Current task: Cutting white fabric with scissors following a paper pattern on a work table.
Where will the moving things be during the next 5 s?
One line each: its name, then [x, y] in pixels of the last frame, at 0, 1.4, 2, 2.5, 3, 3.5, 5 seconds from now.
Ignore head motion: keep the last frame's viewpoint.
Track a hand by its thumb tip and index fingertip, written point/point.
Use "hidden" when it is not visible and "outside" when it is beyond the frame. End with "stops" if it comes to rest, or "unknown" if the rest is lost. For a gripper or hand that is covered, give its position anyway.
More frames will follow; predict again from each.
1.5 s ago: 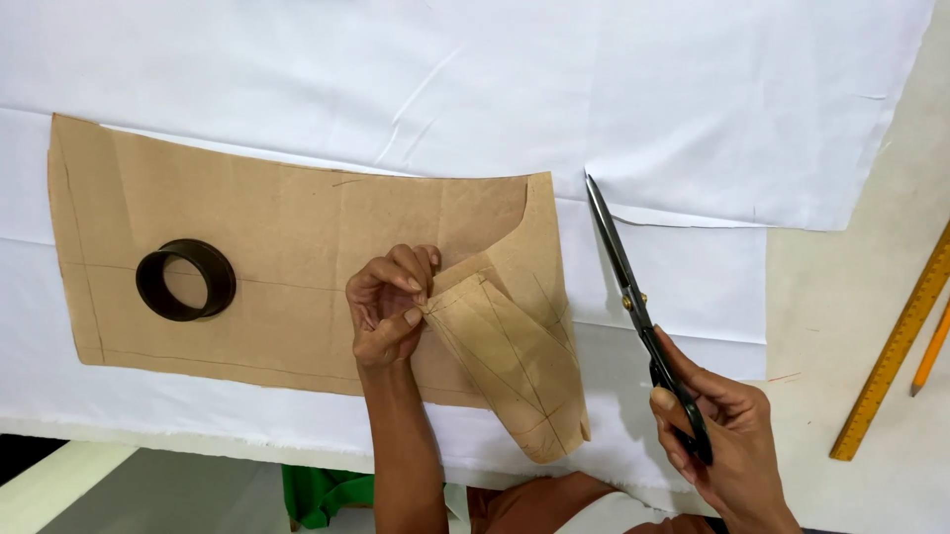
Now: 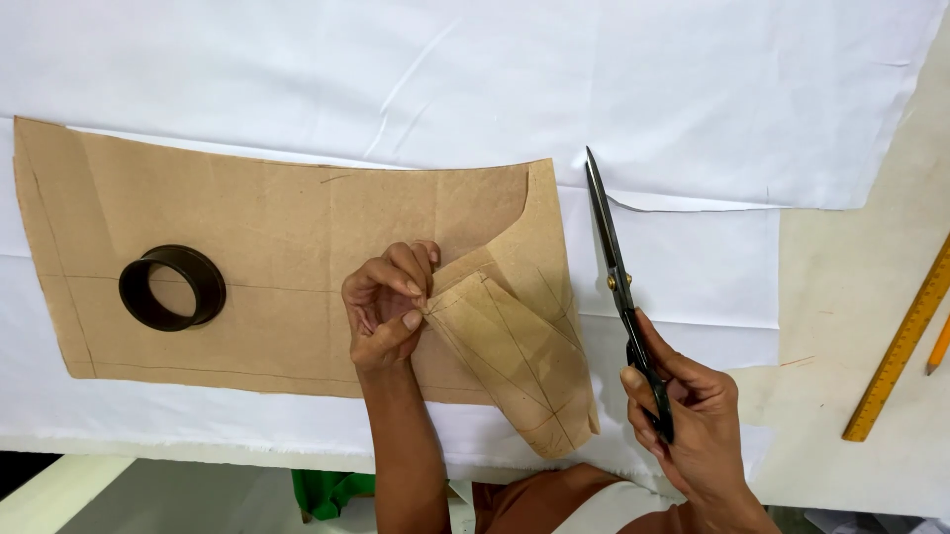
black tailor's scissors: [619, 283] [635, 297] [749, 249] [759, 189] [758, 162] [749, 149] [743, 123]
brown paper pattern: [319, 286] [322, 286] [373, 299] stops
left hand: [419, 317]/[410, 299] [459, 326]/[455, 317] [576, 210]/[576, 193] [578, 216]/[573, 184] [578, 212]/[568, 181] [578, 212]/[569, 184] [540, 238]/[520, 220]
right hand: [626, 375]/[637, 313] [650, 389]/[658, 324] [813, 319]/[772, 259] [870, 235]/[800, 193] [874, 199]/[803, 151] [873, 182]/[790, 137] [878, 146]/[792, 110]

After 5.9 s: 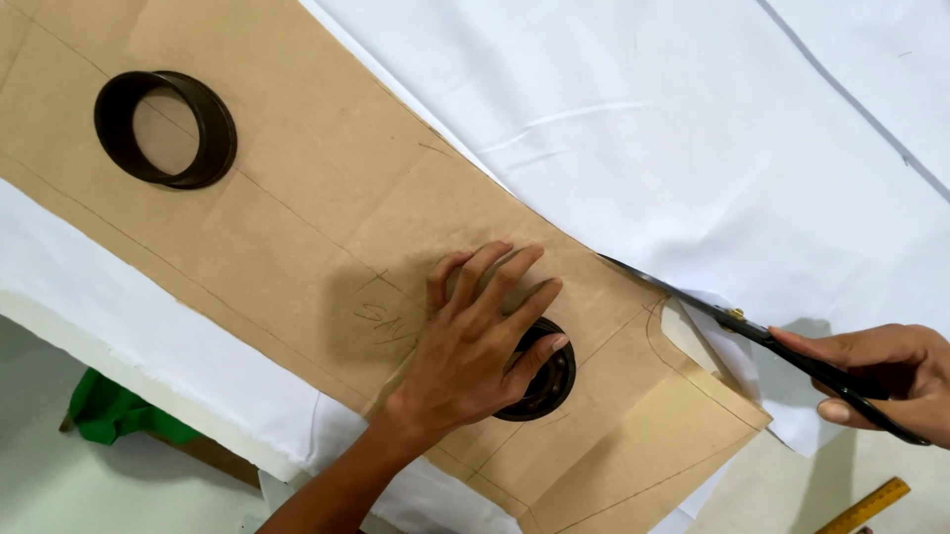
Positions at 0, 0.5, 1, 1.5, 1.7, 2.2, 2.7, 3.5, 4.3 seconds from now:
black tailor's scissors: [736, 323] [718, 320] [697, 319] [683, 316] [684, 317] [671, 309] [656, 302] [639, 293] [614, 274]
left hand: [566, 331]/[555, 290] [564, 330]/[559, 280] [562, 328]/[556, 280] [553, 323]/[551, 280] [550, 321]/[541, 280] [489, 267]/[499, 235] [488, 266]/[499, 236] [424, 238]/[482, 229] [448, 222]/[443, 185]
right hand: [819, 407]/[775, 335] [793, 411]/[761, 333] [763, 415]/[734, 340] [747, 414]/[719, 337] [747, 414]/[721, 338] [732, 406]/[707, 331] [714, 396]/[691, 322] [692, 389]/[672, 314] [661, 370]/[646, 295]

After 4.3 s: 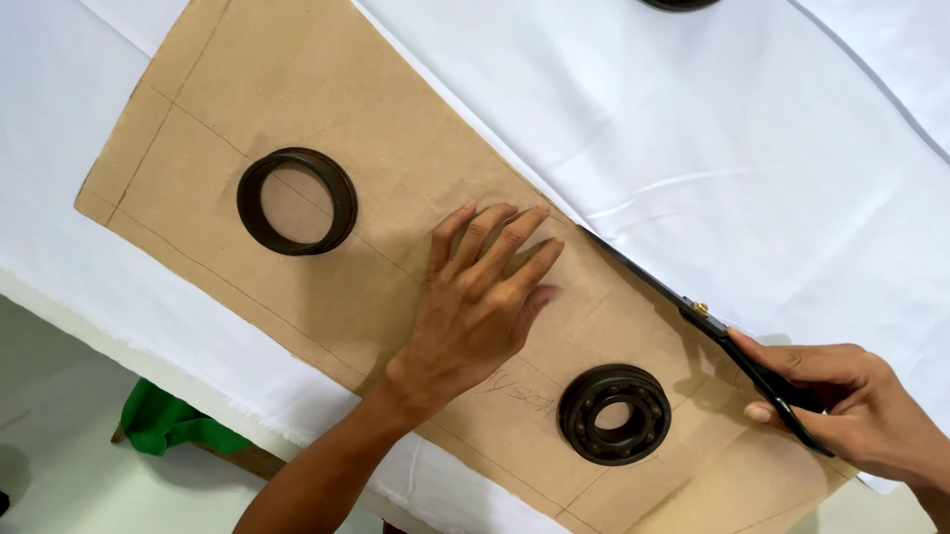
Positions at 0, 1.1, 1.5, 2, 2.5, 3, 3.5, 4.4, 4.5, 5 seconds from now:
black tailor's scissors: [698, 316] [668, 300] [657, 293] [649, 282] [640, 273] [632, 262] [615, 248] [592, 234] [591, 234] [578, 220]
left hand: [554, 278]/[556, 248] [525, 249]/[497, 202] [498, 225]/[499, 199] [501, 226]/[487, 178] [489, 231]/[475, 190] [425, 198]/[458, 188] [410, 163]/[390, 133] [373, 127]/[345, 42] [377, 129]/[346, 48] [375, 128]/[343, 40]
right hand: [753, 415]/[732, 338] [714, 398]/[700, 324] [701, 391]/[690, 312] [691, 382]/[682, 302] [679, 373]/[672, 292] [672, 361]/[664, 284] [652, 347]/[646, 269] [624, 336]/[620, 253] [622, 337]/[617, 254] [610, 320]/[608, 239]

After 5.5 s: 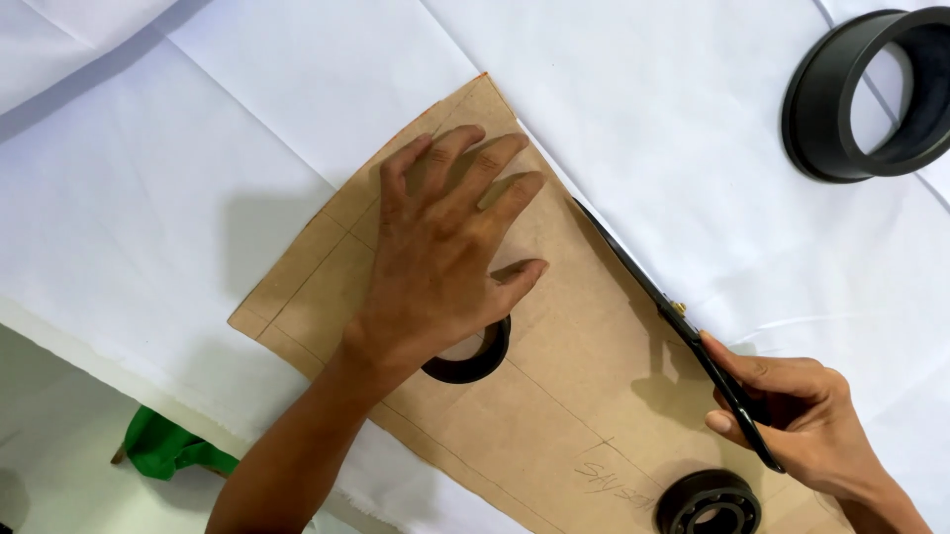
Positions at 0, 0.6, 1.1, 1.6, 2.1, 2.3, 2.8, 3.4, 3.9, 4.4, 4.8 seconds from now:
black tailor's scissors: [674, 316] [656, 299] [647, 290] [642, 284] [635, 270] [624, 257] [622, 253] [612, 238] [601, 229] [603, 226] [736, 470]
left hand: [535, 255]/[531, 189] [539, 266]/[520, 166] [539, 268]/[523, 165] [539, 270]/[505, 166] [537, 267]/[504, 170] [539, 267]/[504, 167] [535, 266]/[504, 167] [538, 268]/[507, 174] [538, 271]/[509, 175] [536, 268]/[507, 178] [516, 235]/[496, 150]
right hand: [706, 420]/[703, 342] [685, 404]/[685, 324] [677, 394]/[675, 314] [665, 390]/[669, 308] [656, 378]/[661, 301] [644, 364]/[649, 286] [641, 360]/[645, 280] [628, 342]/[632, 262] [615, 333]/[624, 254] [623, 326]/[628, 256] outside/[776, 474]

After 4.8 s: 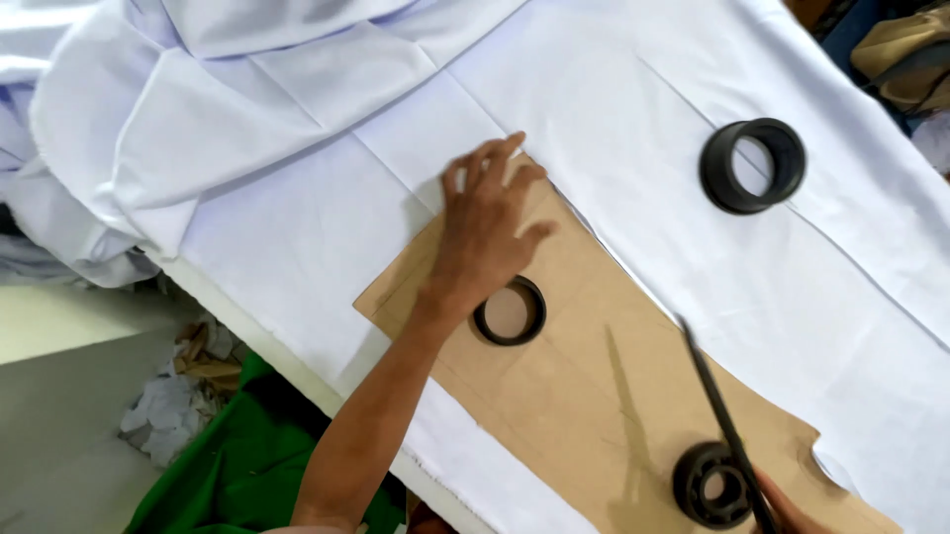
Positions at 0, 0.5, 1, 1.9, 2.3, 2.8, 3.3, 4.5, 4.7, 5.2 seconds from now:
black tailor's scissors: [727, 427] outside outside outside outside [239, 458] [249, 421] [278, 382] [278, 379] [298, 359]
right hand: [761, 487]/[757, 426] outside outside outside outside [159, 524]/[238, 481] [164, 471]/[241, 446] [195, 434]/[268, 409] [196, 427]/[269, 406] [216, 407]/[285, 385]

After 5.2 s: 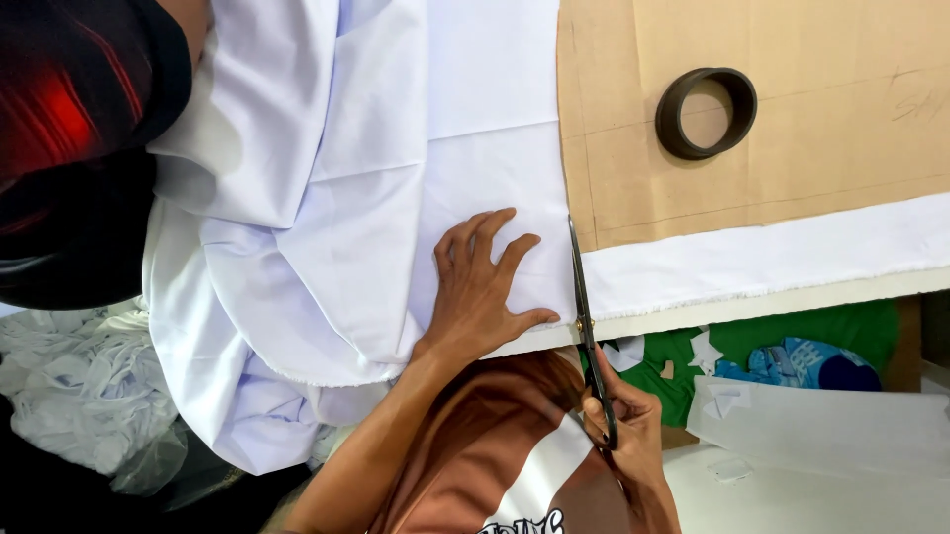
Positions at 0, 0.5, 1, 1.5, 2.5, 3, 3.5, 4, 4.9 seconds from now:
black tailor's scissors: [585, 326] [583, 305] [578, 283] [577, 267] [569, 224] [567, 198] [564, 183] [561, 171] [553, 149]
left hand: [553, 321]/[534, 243] [556, 321]/[535, 243] [555, 321]/[532, 242] [555, 322]/[532, 243] [545, 312]/[532, 244] [524, 317]/[533, 241] [516, 319]/[533, 242] [512, 316]/[531, 243] [522, 314]/[504, 288]
right hand: [584, 402]/[596, 349] [585, 383]/[594, 328] [574, 359]/[586, 305] [574, 338]/[585, 286] [565, 292]/[575, 244] [559, 273]/[571, 231] [558, 253]/[571, 212] [561, 235]/[564, 199] [545, 217]/[560, 176]

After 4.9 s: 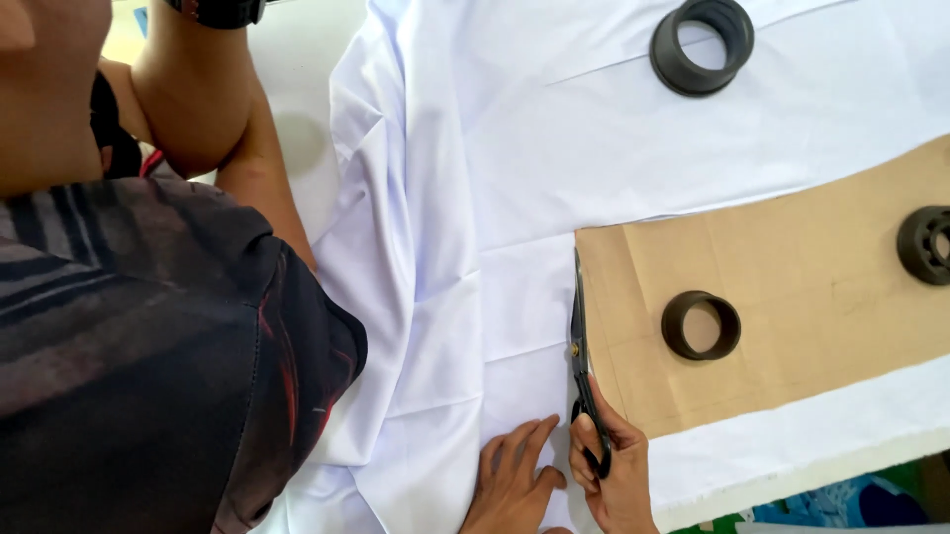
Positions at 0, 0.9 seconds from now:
black tailor's scissors: [579, 352] [579, 331]
left hand: [587, 530]/[554, 487] [565, 531]/[557, 483]
right hand: [583, 417]/[587, 373] [585, 394]/[586, 352]

